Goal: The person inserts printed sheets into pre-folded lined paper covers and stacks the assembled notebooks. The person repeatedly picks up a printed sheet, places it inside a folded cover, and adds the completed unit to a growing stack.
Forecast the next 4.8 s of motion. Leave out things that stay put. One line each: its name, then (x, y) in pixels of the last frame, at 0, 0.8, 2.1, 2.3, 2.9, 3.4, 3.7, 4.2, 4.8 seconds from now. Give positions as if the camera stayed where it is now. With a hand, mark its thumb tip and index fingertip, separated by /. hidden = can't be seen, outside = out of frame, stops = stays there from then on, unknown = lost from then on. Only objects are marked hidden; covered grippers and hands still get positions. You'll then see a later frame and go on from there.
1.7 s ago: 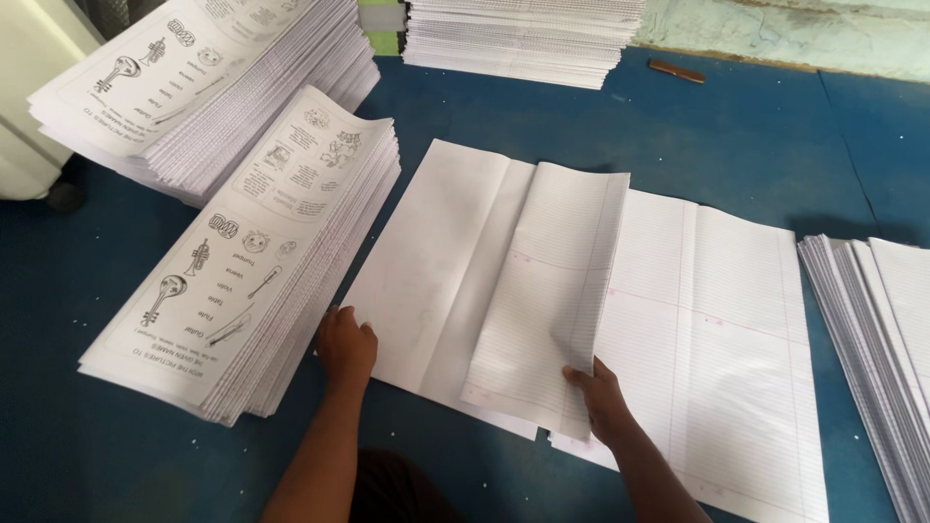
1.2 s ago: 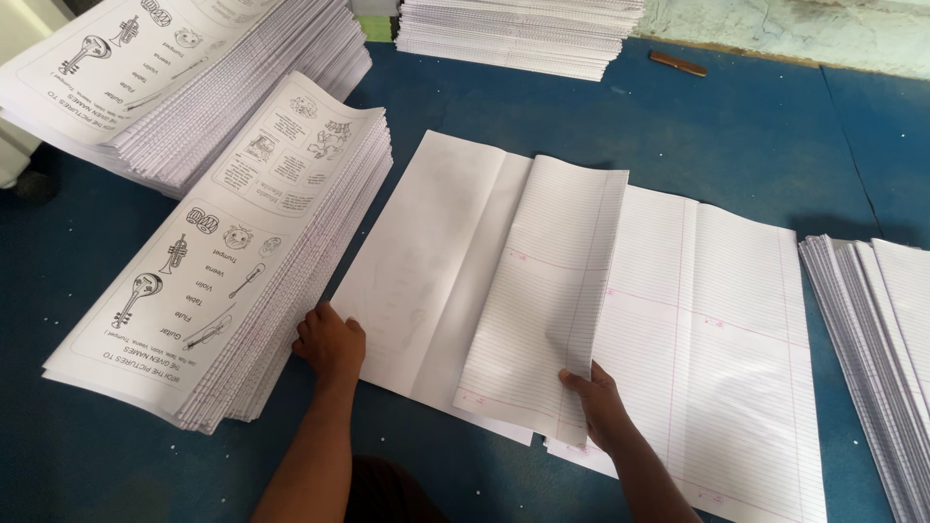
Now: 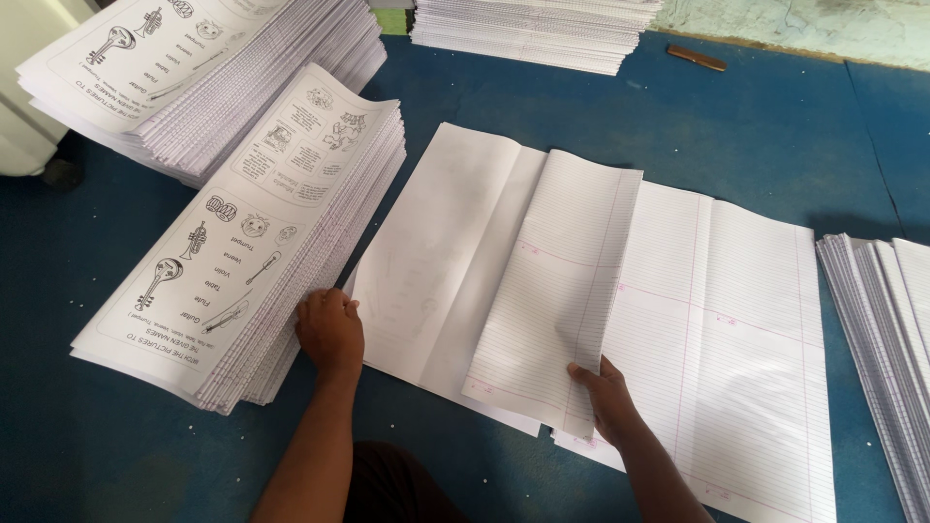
folded bundle of lined paper: (558, 285) (551, 278) (551, 276) (550, 275) (482, 294) (474, 326) (460, 352) (442, 380) hidden
white cover sheet with printed pictures: (445, 261) (440, 256) (441, 252) (446, 249) (416, 265) (443, 268) (441, 270) (445, 266) (428, 278)
left hand: (354, 300)/(345, 302) (349, 308)/(341, 302) (360, 303)/(350, 306) (379, 294)/(362, 303) (393, 311)/(397, 314) (421, 336)/(422, 341) (427, 347)/(424, 351) (426, 363)/(424, 358) (365, 311)/(364, 312)
right hand: (573, 367)/(575, 358) (567, 360)/(570, 351) (565, 356)/(570, 348) (568, 353)/(571, 344) (488, 358)/(495, 348) (459, 348)/(464, 339) (457, 343)/(461, 344) (452, 321)/(461, 335) (436, 336)/(444, 338)

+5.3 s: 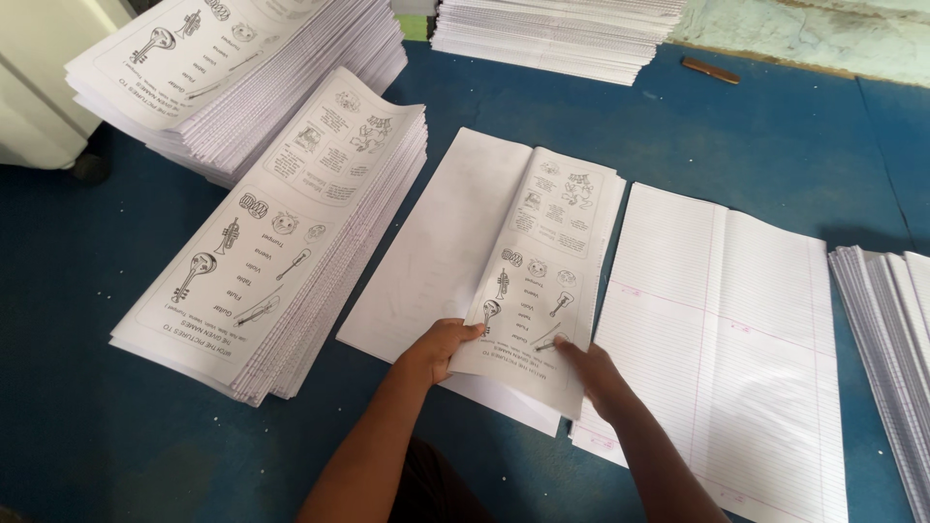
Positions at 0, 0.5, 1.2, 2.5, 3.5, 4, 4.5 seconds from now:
white cover sheet with printed pictures: (541, 273) (532, 285) (555, 242) (539, 254) (509, 260) (505, 262) (454, 241)
left hand: (485, 325)/(492, 333) (487, 342)/(485, 347) (507, 237)/(516, 238) (458, 320)/(466, 311) (431, 327)/(439, 320) (426, 326)/(433, 319) (390, 282)/(389, 277)
right hand: (560, 342)/(560, 354) (561, 320)/(555, 324) (573, 327)/(568, 312) (515, 317)/(518, 306) (480, 332)/(482, 325) (466, 336)/(468, 326) (427, 305)/(434, 295)

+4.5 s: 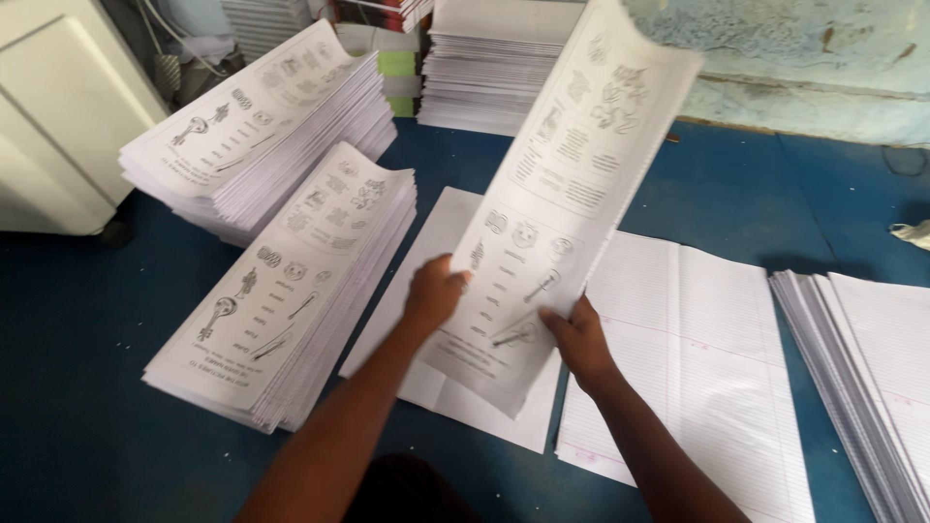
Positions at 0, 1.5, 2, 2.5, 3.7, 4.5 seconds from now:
white cover sheet with printed pictures: (555, 215) (299, 248) (297, 241) (299, 255) stops
set of large creased lined sheets: (680, 363) (680, 363) (680, 363) (680, 363) (680, 363) (705, 372)
left hand: (476, 266)/(470, 262) (212, 252)/(210, 247) (194, 256)/(179, 255) (211, 262)/(168, 213) (595, 431)/(589, 429) (591, 450)/(589, 445)
right hand: (539, 305)/(543, 291) (271, 287)/(317, 250) (270, 296)/(327, 256) (291, 282)/(331, 255) (635, 499)/(640, 467) (644, 481)/(641, 476)

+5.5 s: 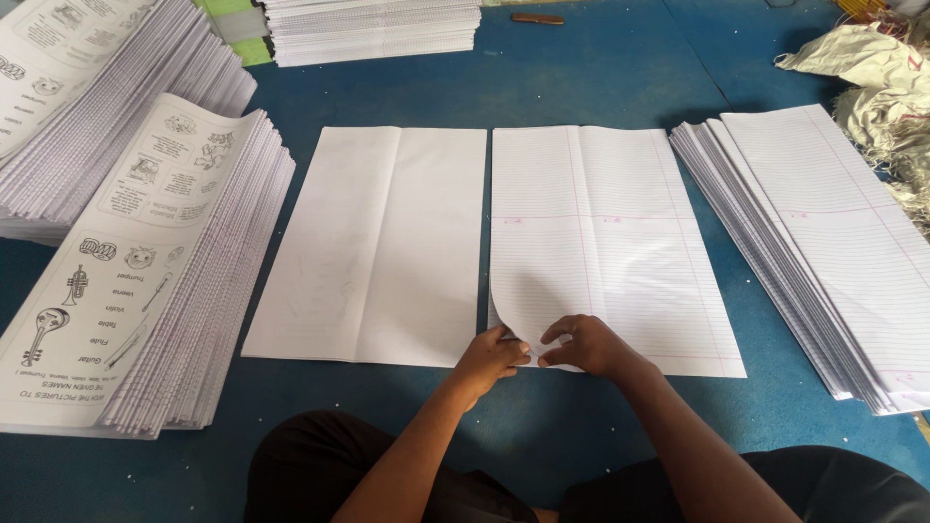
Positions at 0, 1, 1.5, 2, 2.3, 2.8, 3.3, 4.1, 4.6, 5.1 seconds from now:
folded bundle of lined paper: (836, 232) (836, 232) (836, 232) (836, 232) (836, 232) (836, 232) (859, 231) (848, 234) (832, 241) (815, 240)
left hand: (525, 343)/(524, 338) (519, 342)/(521, 333) (524, 333)/(524, 331) (516, 330)/(501, 320) (494, 307)/(496, 313) (522, 305)/(525, 318) stops
right hand: (543, 366)/(548, 343) (545, 358)/(549, 346) (545, 362)/(549, 348) (549, 345)/(554, 342) (562, 332)/(562, 334) (642, 297)/(644, 293) (840, 342)/(866, 311) (856, 321)/(893, 324) (857, 320)/outside (826, 290)/(878, 315)

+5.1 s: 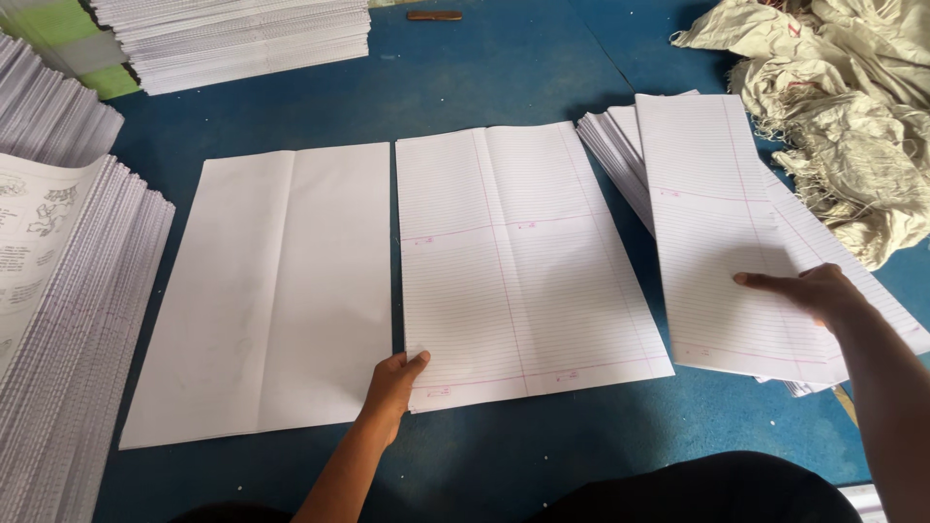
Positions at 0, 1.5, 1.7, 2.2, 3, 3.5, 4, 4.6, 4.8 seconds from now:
folded bundle of lined paper: (719, 230) (589, 243) (566, 240) (559, 237) (559, 238) (560, 237) (586, 247) hidden hidden
set of large creased lined sheets: (514, 254) (466, 264) (457, 266) (453, 263) (451, 261) (452, 260) (520, 237) (571, 242) (574, 243)
left hand: (429, 348)/(437, 357) (431, 351)/(436, 362) (429, 351)/(432, 360) (426, 349)/(432, 357) (426, 346)/(433, 349) (427, 343)/(434, 344) (550, 304)/(559, 303) (572, 298)/(574, 308) (521, 317)/(518, 306)
right hand: (734, 283)/(785, 299) (640, 240)/(650, 232) (617, 249)/(616, 244) (612, 250)/(610, 245) (613, 252)/(612, 246) (612, 249)/(610, 242) (612, 254)/(617, 248) (608, 253)/(613, 258) (618, 263)/(620, 255)

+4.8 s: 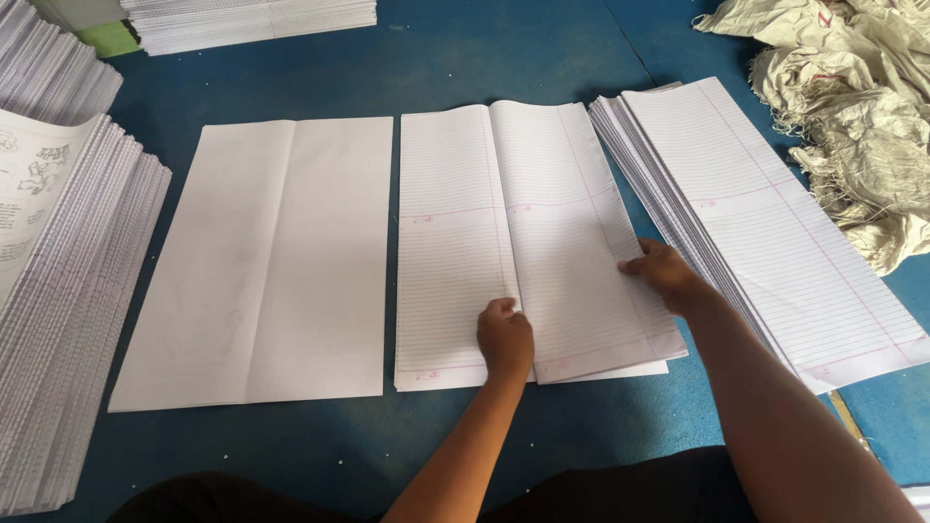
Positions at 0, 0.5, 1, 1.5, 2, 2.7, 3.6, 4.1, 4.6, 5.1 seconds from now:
set of large creased lined sheets: (577, 237) (569, 234) (537, 255) (527, 261) (475, 245) (319, 260) (313, 270) (312, 270) stops
white cover sheet with printed pictures: (270, 254) (270, 254) (270, 254) (270, 254) (270, 254) (225, 256) stops
left hand: (519, 309)/(516, 297) (512, 296)/(518, 300) (493, 324)/(495, 330) (487, 339)/(483, 339) (422, 324)/(428, 324) (121, 360)/(91, 353) (79, 372)/(64, 366) (108, 357)/(76, 362) (81, 349)/(66, 357) (102, 347)/(94, 355)
right hand: (620, 260)/(623, 251) (610, 261)/(612, 256) (572, 279)/(588, 301) (558, 293)/(579, 299) (508, 282)/(522, 268) (344, 298)/(356, 290) (342, 305)/(359, 300) (342, 307)/(360, 302) (342, 306)/(359, 301) (334, 307)/(351, 299)

